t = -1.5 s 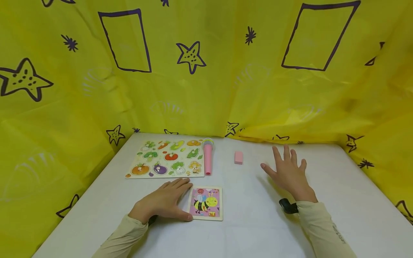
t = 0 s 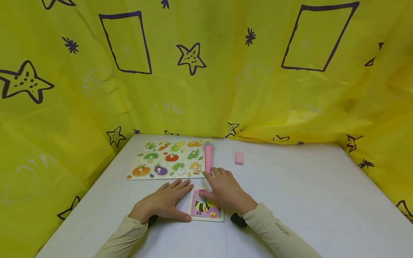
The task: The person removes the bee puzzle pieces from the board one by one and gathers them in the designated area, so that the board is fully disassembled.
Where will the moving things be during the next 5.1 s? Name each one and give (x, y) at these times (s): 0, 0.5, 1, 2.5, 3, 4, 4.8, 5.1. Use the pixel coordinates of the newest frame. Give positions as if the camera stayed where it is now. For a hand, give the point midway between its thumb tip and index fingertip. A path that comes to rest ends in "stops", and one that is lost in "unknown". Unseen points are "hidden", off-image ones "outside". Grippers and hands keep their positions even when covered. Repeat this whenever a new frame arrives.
right hand: (204, 184) (203, 190) (197, 198) (198, 197) (198, 198) (198, 197) stops

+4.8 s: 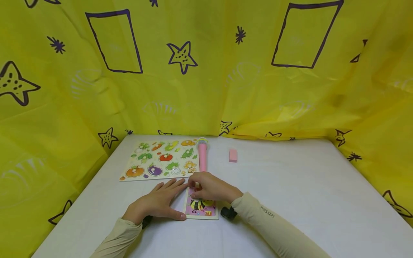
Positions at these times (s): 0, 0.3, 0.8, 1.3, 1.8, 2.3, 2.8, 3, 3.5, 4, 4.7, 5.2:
pink corner jigsaw piece: (192, 191) (192, 191) (192, 191) (190, 191) (190, 191) (193, 186) (220, 180) (236, 177) (270, 175) (280, 176) stops
right hand: (192, 194) (192, 193) (192, 193) (190, 192) (191, 190) (198, 183) (224, 178) (240, 176) (272, 172) (281, 175) stops

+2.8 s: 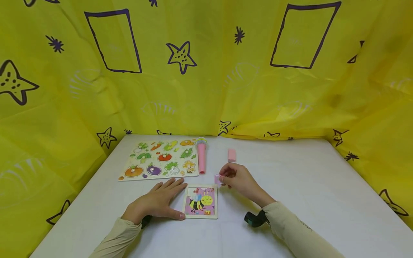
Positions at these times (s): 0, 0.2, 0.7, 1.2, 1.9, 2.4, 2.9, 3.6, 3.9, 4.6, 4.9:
pink corner jigsaw piece: (219, 180) (235, 177) (268, 174) (278, 176) stops
right hand: (223, 178) (239, 175) (271, 172) (280, 174) (280, 175) (280, 174) (281, 175) (281, 176) (281, 176) (274, 167) (261, 164)

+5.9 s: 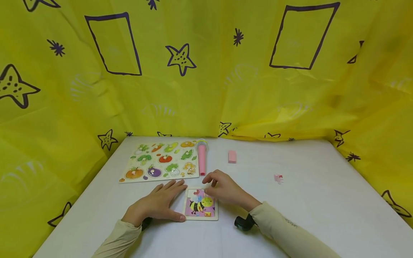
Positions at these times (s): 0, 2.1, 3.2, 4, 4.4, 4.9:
right hand: (207, 189) (203, 198) (202, 197) (200, 195) (202, 195) (203, 191)

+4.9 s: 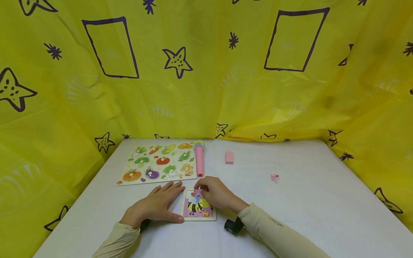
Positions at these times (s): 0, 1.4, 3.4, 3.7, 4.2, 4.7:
pink edge jigsaw piece with red patch: (197, 192) (197, 191) (288, 177) stops
right hand: (201, 192) (199, 192) (292, 178) stops

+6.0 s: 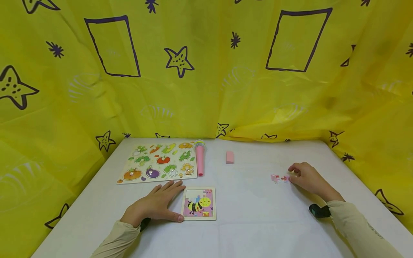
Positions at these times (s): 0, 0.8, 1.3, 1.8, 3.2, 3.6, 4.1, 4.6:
right hand: (292, 176) (254, 168) (221, 182) (207, 193) (208, 201) (208, 201) (207, 196) (207, 192)

